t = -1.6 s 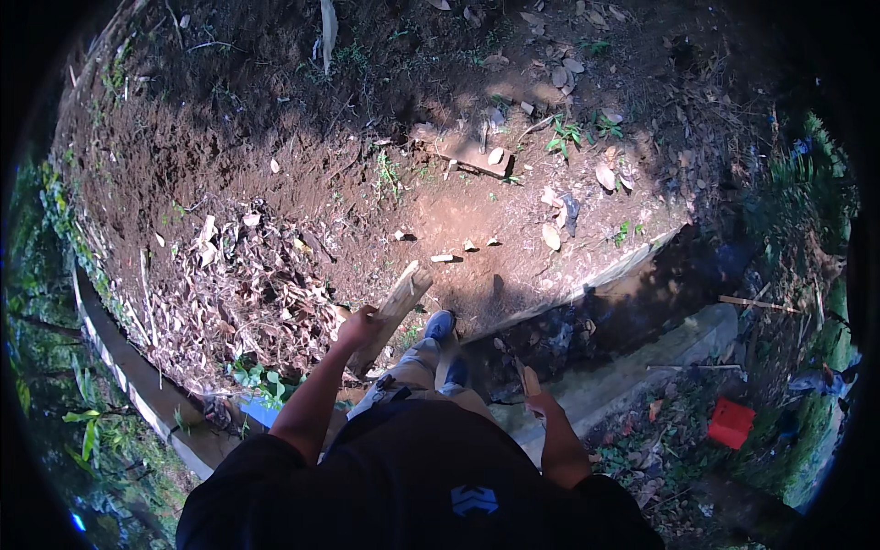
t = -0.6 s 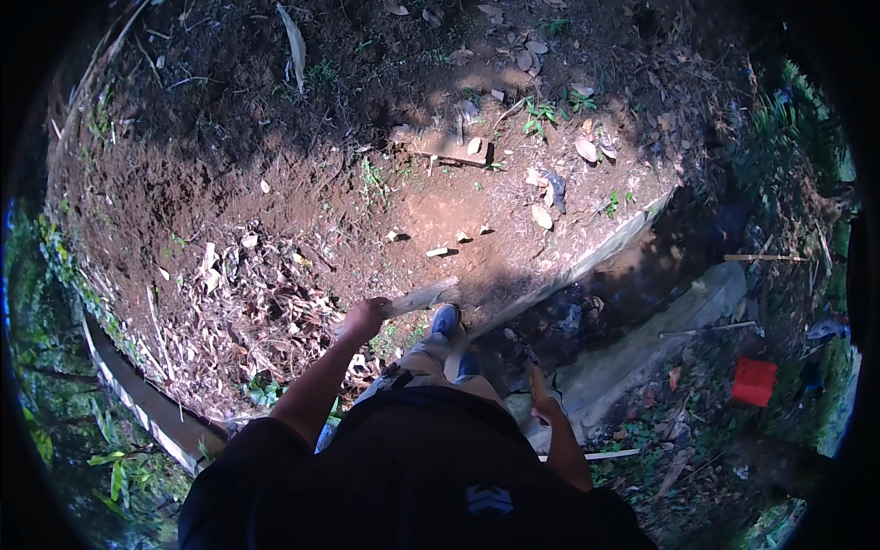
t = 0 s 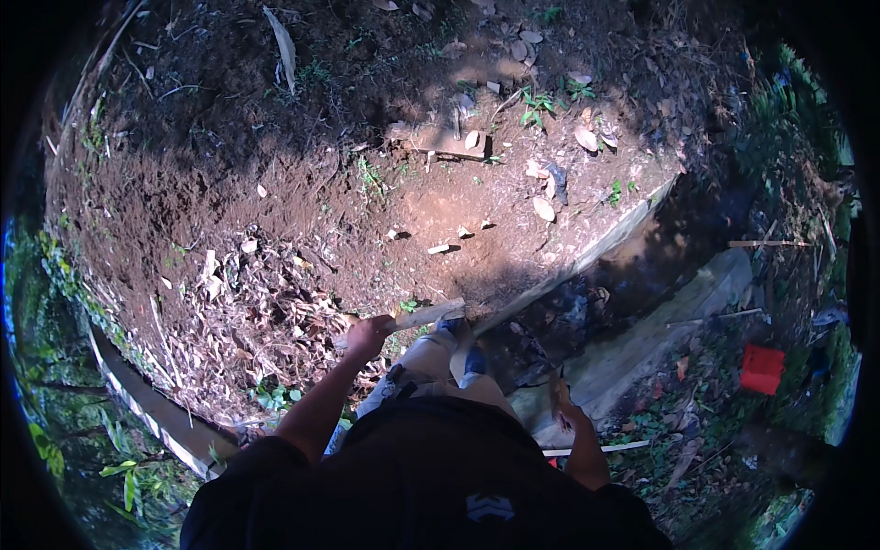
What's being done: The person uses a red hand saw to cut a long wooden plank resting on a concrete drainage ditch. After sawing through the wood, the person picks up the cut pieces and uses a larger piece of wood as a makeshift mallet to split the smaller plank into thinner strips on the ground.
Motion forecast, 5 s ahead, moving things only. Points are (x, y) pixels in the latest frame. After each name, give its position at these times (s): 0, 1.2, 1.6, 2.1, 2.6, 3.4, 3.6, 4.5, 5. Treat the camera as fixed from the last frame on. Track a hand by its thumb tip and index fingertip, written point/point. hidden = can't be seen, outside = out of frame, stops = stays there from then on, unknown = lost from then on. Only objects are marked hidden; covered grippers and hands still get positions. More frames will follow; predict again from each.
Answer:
pale split log: (406, 322) (440, 146) (437, 145) (435, 148) (423, 148) (436, 148) stops
flat brown slab held with pale wood strip: (560, 397) (489, 300) (498, 297) (476, 190) (461, 172) (483, 143) (462, 162) (459, 163) (510, 176)
left hand: (390, 329)/(390, 322) (425, 141)/(427, 135) (425, 142)/(427, 137) (424, 146)/(426, 142) (429, 142)/(433, 142) (427, 143)/(423, 134) stops
right hand: (554, 413)/(555, 417) (486, 328)/(495, 314) (490, 327)/(502, 315) (468, 225)/(483, 206) (463, 206)/(473, 188) (465, 175)/(479, 164) (463, 192)/(473, 185) (460, 191)/(467, 185) (477, 192)/(484, 194)

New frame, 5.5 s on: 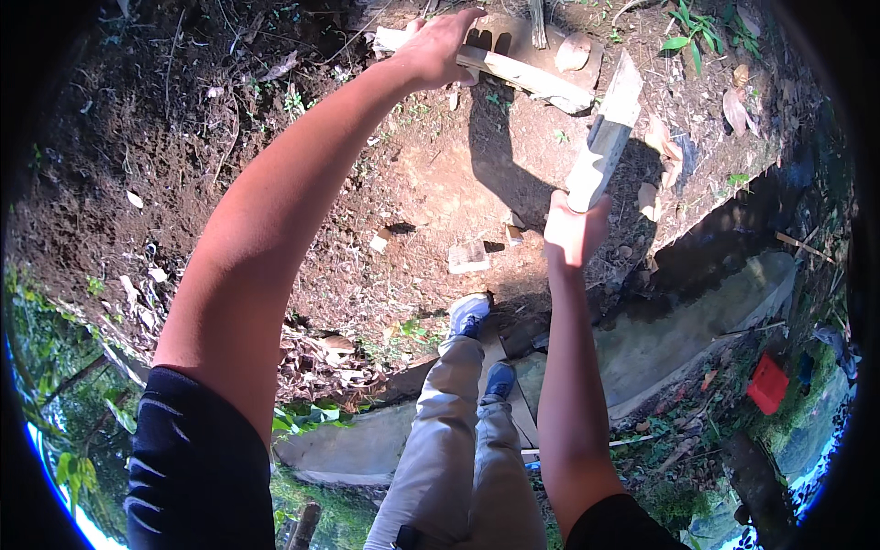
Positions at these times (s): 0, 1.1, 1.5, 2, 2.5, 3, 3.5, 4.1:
flat brown slab held with pale wood strip: (608, 131) (609, 83) (638, 75) (543, 62) (651, 156) (639, 143) (528, 79) (516, 26)
left hand: (466, 66)/(467, 11) (436, 391)/(429, 376) (439, 392)/(433, 377) (418, 225)/(395, 205) (413, 51)/(409, 28) (408, 47)/(405, 19) (406, 43)/(410, 3) (405, 53)/(408, 8)
right hand: (559, 192)/(584, 195) (533, 154)/(566, 146) (546, 136)/(573, 141) (531, 164)/(564, 148) (668, 231)/(665, 203) (654, 234)/(656, 198) (548, 163)/(560, 132) (622, 38)/(604, 4)

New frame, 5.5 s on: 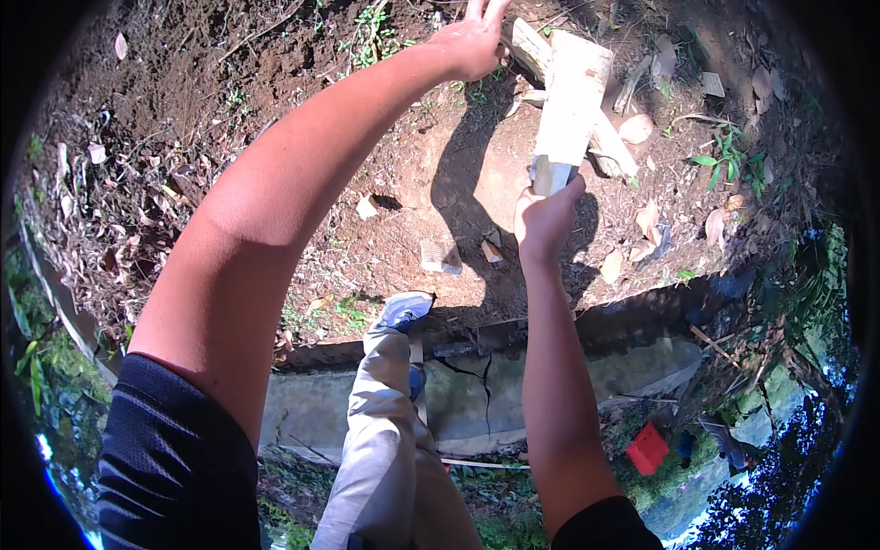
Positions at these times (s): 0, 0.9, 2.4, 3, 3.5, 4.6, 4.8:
pale split log: (584, 110) (562, 100) stops
flat brown slab held with pale wood strip: (569, 113) (551, 96) (528, 94) (621, 182) (606, 154) (583, 122) (696, 105)
left hand: (497, 46)/outside (440, 397)/(433, 379) (448, 418)/(446, 402) stops
right hand: (536, 188)/(575, 179) (524, 174)/(556, 164) (535, 173)/(565, 154) (573, 257)/(583, 239) (578, 221)/(588, 208) (547, 186)/(565, 178) (606, 158)/(635, 152)

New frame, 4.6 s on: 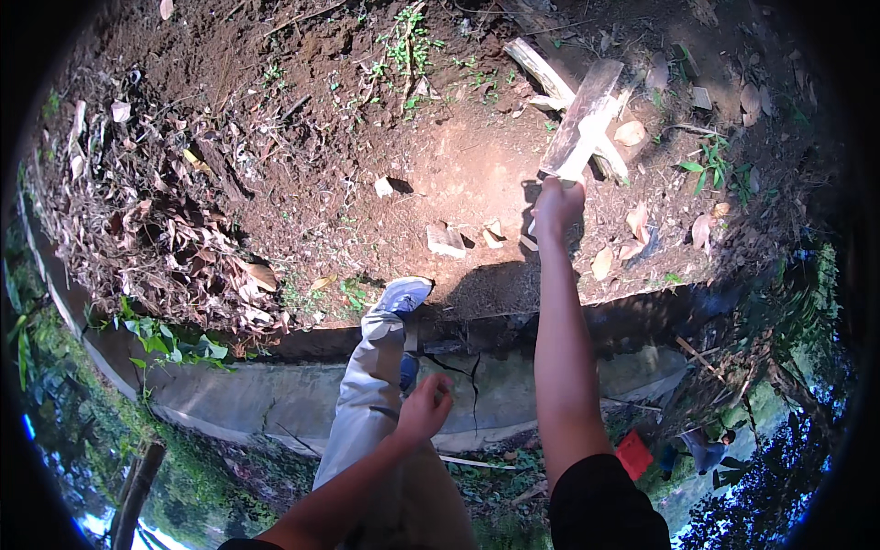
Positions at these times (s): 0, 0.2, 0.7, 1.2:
flat brown slab held with pale wood strip: (584, 124) (682, 110) (592, 78) (619, 102)
right hand: (550, 178)/(565, 172) (603, 152)/(628, 150) (550, 146)/(575, 142) (575, 180)/(587, 178)

